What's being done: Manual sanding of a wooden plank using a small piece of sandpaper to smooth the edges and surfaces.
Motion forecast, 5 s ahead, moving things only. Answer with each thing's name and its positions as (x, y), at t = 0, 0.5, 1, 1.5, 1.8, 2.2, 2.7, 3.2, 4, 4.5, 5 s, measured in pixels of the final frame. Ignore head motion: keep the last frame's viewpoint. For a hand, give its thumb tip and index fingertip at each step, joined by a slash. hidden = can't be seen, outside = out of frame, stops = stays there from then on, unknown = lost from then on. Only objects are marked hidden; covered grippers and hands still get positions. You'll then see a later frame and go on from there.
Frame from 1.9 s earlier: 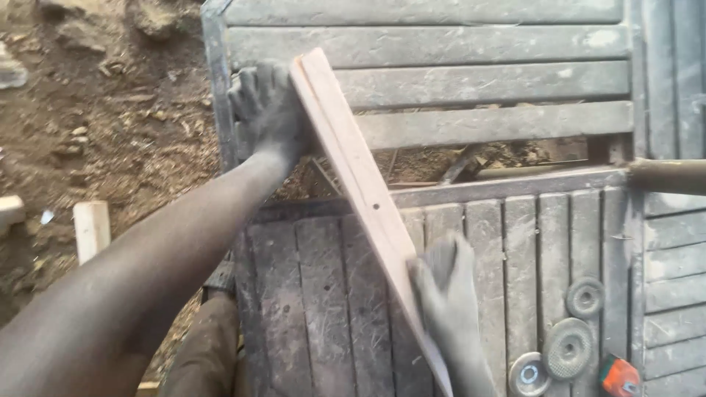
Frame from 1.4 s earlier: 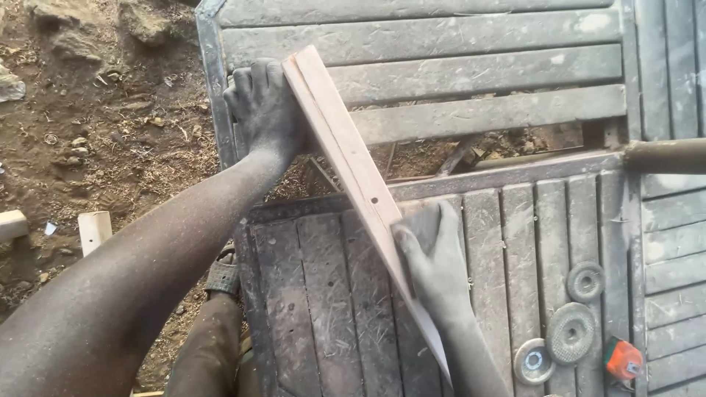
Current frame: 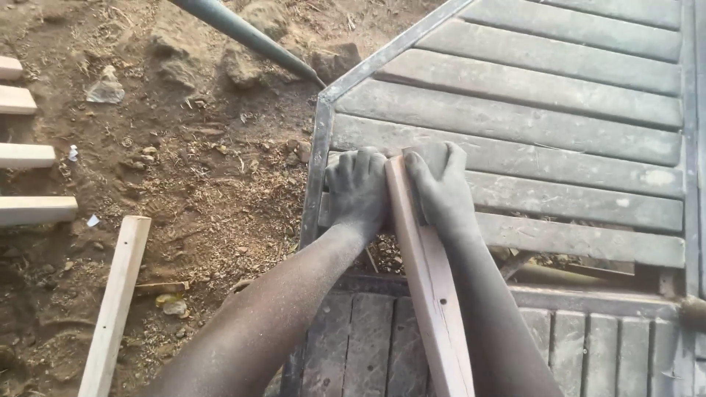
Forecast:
long pale wooden plank: (435, 287) (432, 279) (419, 298) (419, 291) (414, 285) (418, 287) (415, 295) (415, 294) (434, 298) stops
small dark piece of sandpaper: (430, 160) (427, 149) (428, 218) (425, 204) (418, 182) (424, 191) (431, 257) (447, 270) (473, 347) (478, 395) (473, 371)
left hand: (384, 163)/(378, 166) (381, 162)/(375, 162) (381, 166)/(377, 163) (380, 165)/(377, 162) (386, 162)/(377, 162) (386, 162)/(377, 164) (374, 172)/(374, 162) (375, 184)/(376, 160) (367, 178)/(372, 155) (381, 205)/(369, 150) (379, 200)/(372, 150)
right hand: (411, 157)/(443, 144) (404, 149)/(436, 140) (404, 213)/(451, 195) (399, 196)/(446, 180) (395, 177)/(442, 158) (398, 187)/(446, 170) (411, 260)/(456, 237) (429, 267)/(474, 250) (451, 339)/(479, 332) (458, 387)/(497, 368) (448, 369)/(489, 351)

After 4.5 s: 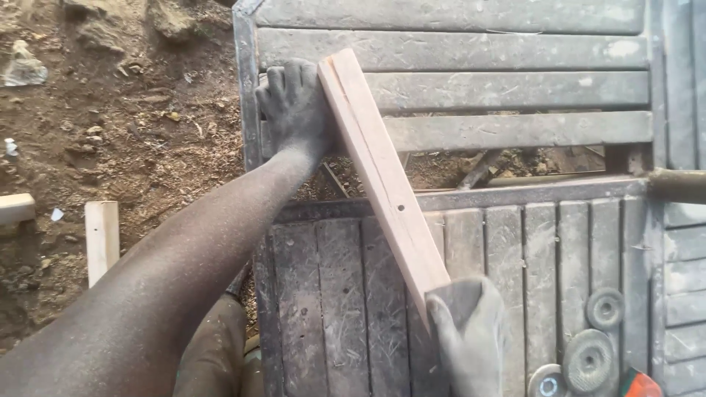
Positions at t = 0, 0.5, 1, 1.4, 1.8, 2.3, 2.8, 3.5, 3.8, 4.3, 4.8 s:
long pale wooden plank: (404, 221) (403, 220) (398, 220) (388, 207) (402, 224) (401, 224) (402, 214) (390, 199) (372, 164) (387, 224) (447, 316)
small dark piece of sandpaper: (457, 301) (447, 279) (432, 241) (426, 194) (475, 323) (468, 301) (439, 236) (366, 53) (401, 161) (419, 230) (471, 336)
left hand: (337, 136)/(310, 73) (334, 130)/(314, 73) (332, 126)/(316, 75) (336, 134)/(312, 77) (318, 111)/(312, 76) (328, 121)/(311, 80) (318, 98)/(317, 82) (317, 79)/(314, 80) (317, 91)/(320, 106) (322, 113)/(307, 75) (347, 21)/outside
right hand: (433, 297)/(475, 275) (420, 280)/(463, 257) (412, 251)/(451, 225) (411, 201)/(443, 185) (452, 312)/(481, 286) (448, 294)/(482, 270) (419, 229)/(450, 205) (343, 49)/(385, 43) (380, 158)/(440, 138) (389, 234)/(415, 239) (466, 331)/(460, 338)

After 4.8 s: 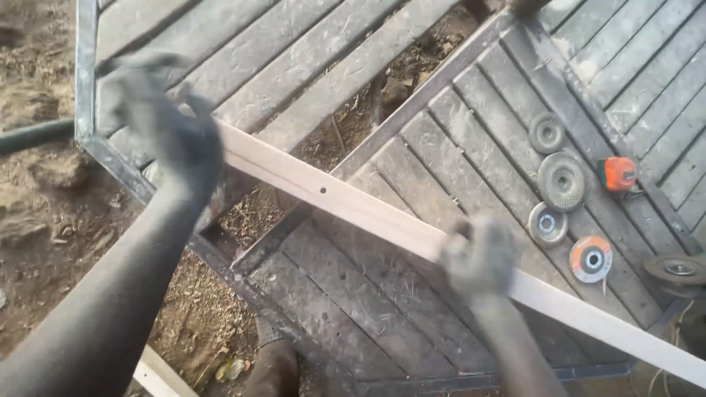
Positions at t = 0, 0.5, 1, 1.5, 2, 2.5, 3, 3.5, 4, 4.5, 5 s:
long pale wooden plank: (419, 239) (459, 248) (462, 244) (444, 239) (455, 248) (476, 257) (471, 247) (454, 247) (399, 224) (412, 225) (433, 238)
small dark piece of sandpaper: (458, 235) (367, 203) hidden hidden hidden (408, 215) (391, 194) (343, 178) (429, 221) (211, 128) (465, 254)
left hand: (157, 87)/(113, 58) (290, 118)/(266, 128) (279, 114)/(261, 125) (278, 110)/(265, 117) (278, 103)/(266, 112) (270, 112)/(261, 110) (267, 112)/(263, 105) (269, 107)/(267, 101) (157, 56)/(169, 74) (163, 50)/(171, 70) (147, 34)/(144, 57)
right hand: (451, 234)/(451, 242) (393, 173)/(403, 185) (408, 172)/(411, 182) (507, 212)/(511, 214) (527, 240)/(530, 250) (414, 191)/(418, 201) (406, 165)/(416, 170) (358, 144)/(375, 150) (438, 186)/(445, 194) (222, 86)/(243, 90) (485, 228)/(486, 238)

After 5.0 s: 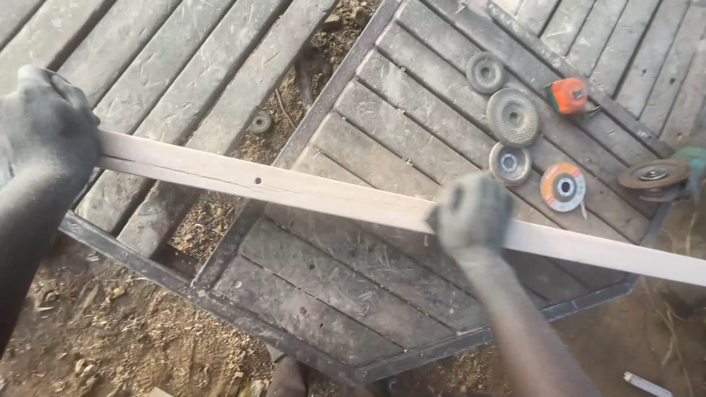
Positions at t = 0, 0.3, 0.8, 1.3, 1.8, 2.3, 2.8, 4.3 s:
long pale wooden plank: (408, 213) (396, 214) (433, 215) (439, 223) (439, 225) (414, 212) (449, 227) (437, 219)
small dark piece of sandpaper: (437, 218) (417, 216) (328, 190) (599, 252) (480, 230) (441, 210) (373, 214) (536, 220)
left hand: (57, 72)/(63, 97) (51, 77)/(70, 91) (283, 113)/(273, 127) (295, 117)/(287, 143) (305, 123)/(296, 144) (310, 121)/(292, 138) (301, 124)/(289, 133) (299, 124)/(291, 128)
right hand: (449, 187)/(454, 198) (450, 172)/(452, 188) (339, 147)/(354, 147) (601, 221)/(601, 231) (491, 202)/(498, 208) (452, 181)/(463, 184) (379, 179)/(391, 181) (533, 190)/(538, 195)

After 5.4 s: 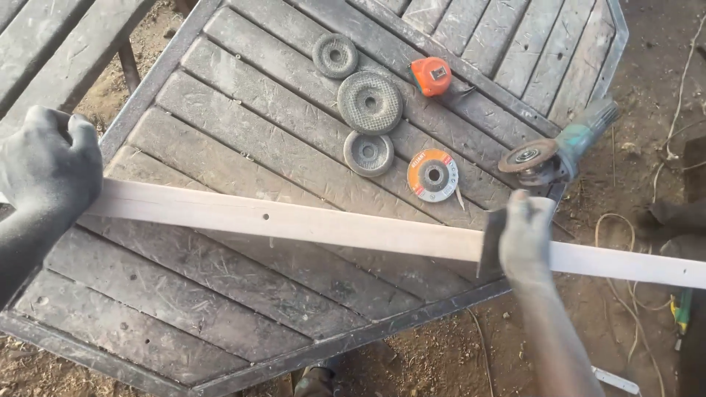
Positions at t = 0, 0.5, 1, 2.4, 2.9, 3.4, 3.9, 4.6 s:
long pale wooden plank: (320, 225) (306, 223) (300, 222) (295, 229) (302, 232) (290, 233) (280, 227) (290, 221)
small dark piece of sandpaper: (492, 244) (426, 248) (477, 244) hidden (480, 252) (326, 248) (292, 239) (343, 245)
left hand: (74, 112)/(75, 133) (72, 111)/(73, 135) (72, 115)/(74, 138) (74, 124)/(75, 152) (79, 121)/(78, 150) (76, 122)/(79, 148) (80, 122)/(80, 147) (89, 111)/(90, 142)
right hand: (515, 194)/(513, 205) (407, 249)/(429, 254) (503, 201)/(501, 209) (415, 194)/(415, 211) (483, 199)/(481, 217) (329, 183)/(329, 197) (312, 170)/(317, 188) (351, 176)/(356, 199)

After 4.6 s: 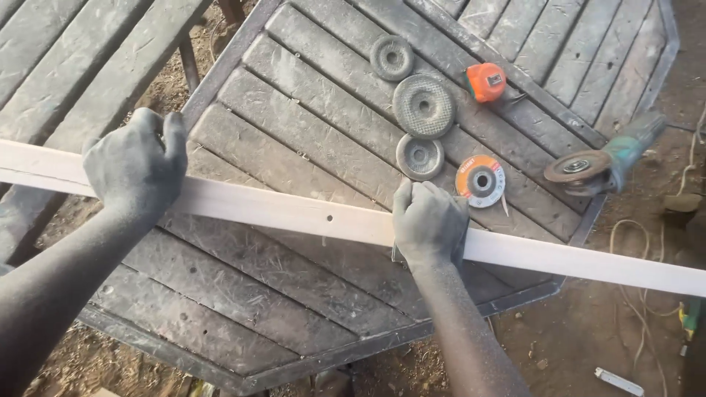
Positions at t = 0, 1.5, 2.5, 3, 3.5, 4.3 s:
long pale wooden plank: (344, 223) (345, 225) (310, 221) (326, 224) (323, 224) (316, 221)
small dark piece of sandpaper: (399, 249) (510, 253) (414, 236) (360, 227) (366, 237) (406, 227)
left hand: (167, 111)/(161, 140) (172, 132)/(168, 173) (167, 133)/(163, 163) (165, 141)/(154, 166) (164, 146)/(159, 172) (170, 143)/(158, 160)
right hand: (411, 182)/(413, 205) (539, 209)/(527, 221) (409, 166)/(406, 187) (356, 180)/(353, 187) (368, 191)/(361, 207) (372, 169)/(367, 185)

